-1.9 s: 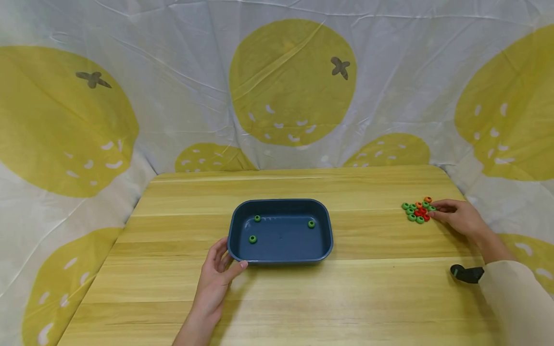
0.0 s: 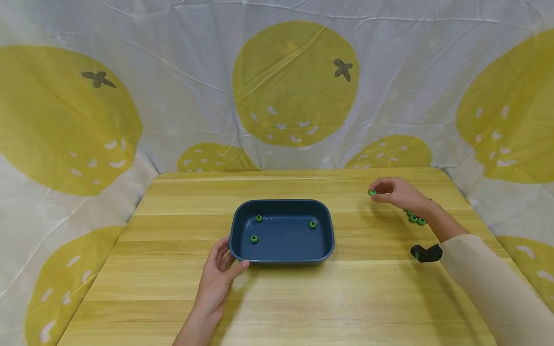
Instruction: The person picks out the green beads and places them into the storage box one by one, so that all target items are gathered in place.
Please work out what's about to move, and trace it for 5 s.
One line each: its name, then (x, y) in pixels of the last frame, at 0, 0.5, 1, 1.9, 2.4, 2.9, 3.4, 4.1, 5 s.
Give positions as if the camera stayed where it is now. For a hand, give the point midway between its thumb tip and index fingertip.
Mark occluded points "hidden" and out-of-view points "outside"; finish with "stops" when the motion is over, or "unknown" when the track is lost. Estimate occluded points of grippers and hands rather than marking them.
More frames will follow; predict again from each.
green bead: (372, 193) (356, 192) (338, 192) (292, 189) (266, 198) (254, 203) (255, 221) stops
right hand: (366, 195) (350, 195) (332, 195) (285, 194) (259, 201) (247, 206) (257, 202) (290, 193) (338, 185)

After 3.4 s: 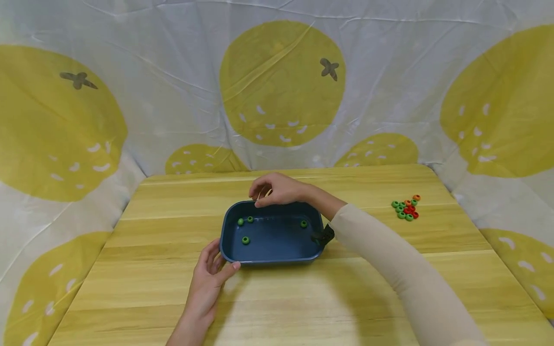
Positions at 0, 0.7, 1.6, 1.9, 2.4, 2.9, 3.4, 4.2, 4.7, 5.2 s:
right hand: (247, 203) (280, 194) (327, 184) (344, 181) (377, 178) (403, 186) (413, 198) (409, 204) (411, 201) (404, 194)

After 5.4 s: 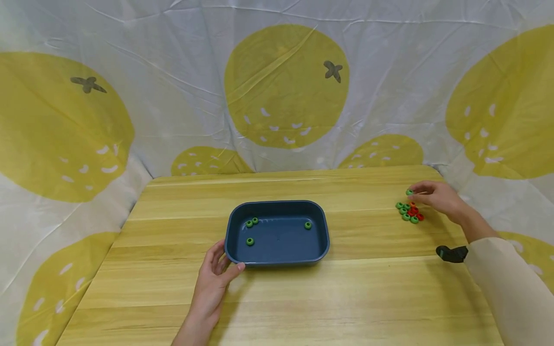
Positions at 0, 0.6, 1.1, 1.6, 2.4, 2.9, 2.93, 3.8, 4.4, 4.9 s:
green bead: (409, 192) (391, 190) (374, 189) (357, 188) (316, 190) (291, 193) (289, 193) (259, 204) (261, 223) (261, 223)
right hand: (403, 193) (384, 191) (368, 191) (351, 191) (310, 192) (285, 197) (284, 197) (253, 207) (263, 204) (281, 198)

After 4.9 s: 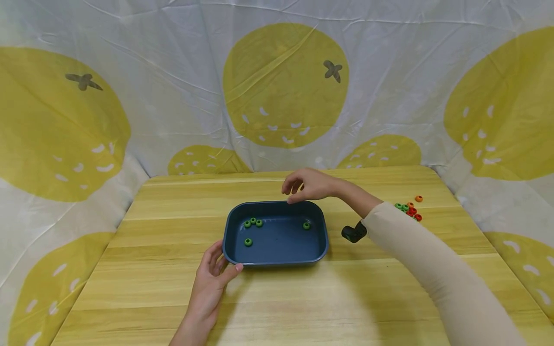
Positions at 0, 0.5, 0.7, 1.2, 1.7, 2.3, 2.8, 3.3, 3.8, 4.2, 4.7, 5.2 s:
green bead: (412, 220) (412, 220) (412, 220) (412, 220) (412, 220) (412, 220) (412, 220) (412, 220) (412, 220) (412, 219) (413, 217) (411, 208)
right hand: (280, 199) (299, 195) (307, 194) (330, 189) (357, 184) (382, 194) (400, 207) (407, 213) (407, 219) (406, 220) (407, 218) (404, 209)

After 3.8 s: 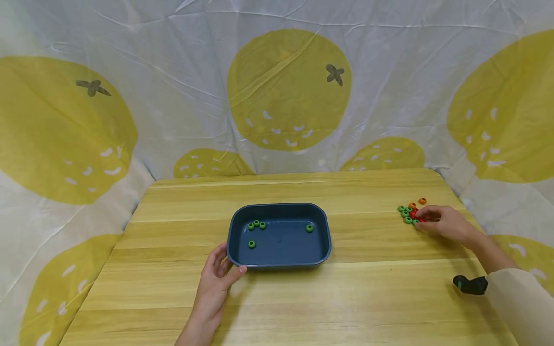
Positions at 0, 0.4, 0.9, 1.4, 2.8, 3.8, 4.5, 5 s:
green bead: (415, 222) (415, 221) (416, 219) (414, 210) (364, 194) (324, 194) (297, 201) (271, 205)
right hand: (410, 222) (409, 222) (411, 220) (407, 211) (358, 197) (318, 197) (290, 204) (265, 209)

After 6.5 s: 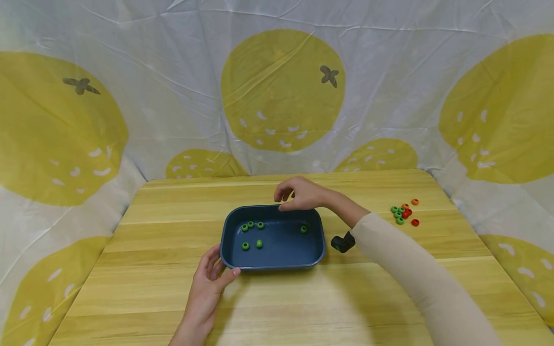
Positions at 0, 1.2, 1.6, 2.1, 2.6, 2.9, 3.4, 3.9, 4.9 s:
green bead: (400, 221) (400, 221) (400, 221) (400, 221) (400, 221) (400, 221) (400, 221) (400, 222) (395, 210)
right hand: (272, 207) (341, 195) (363, 194) (381, 200) (394, 211) (396, 216) (396, 221) (393, 224) (388, 212)

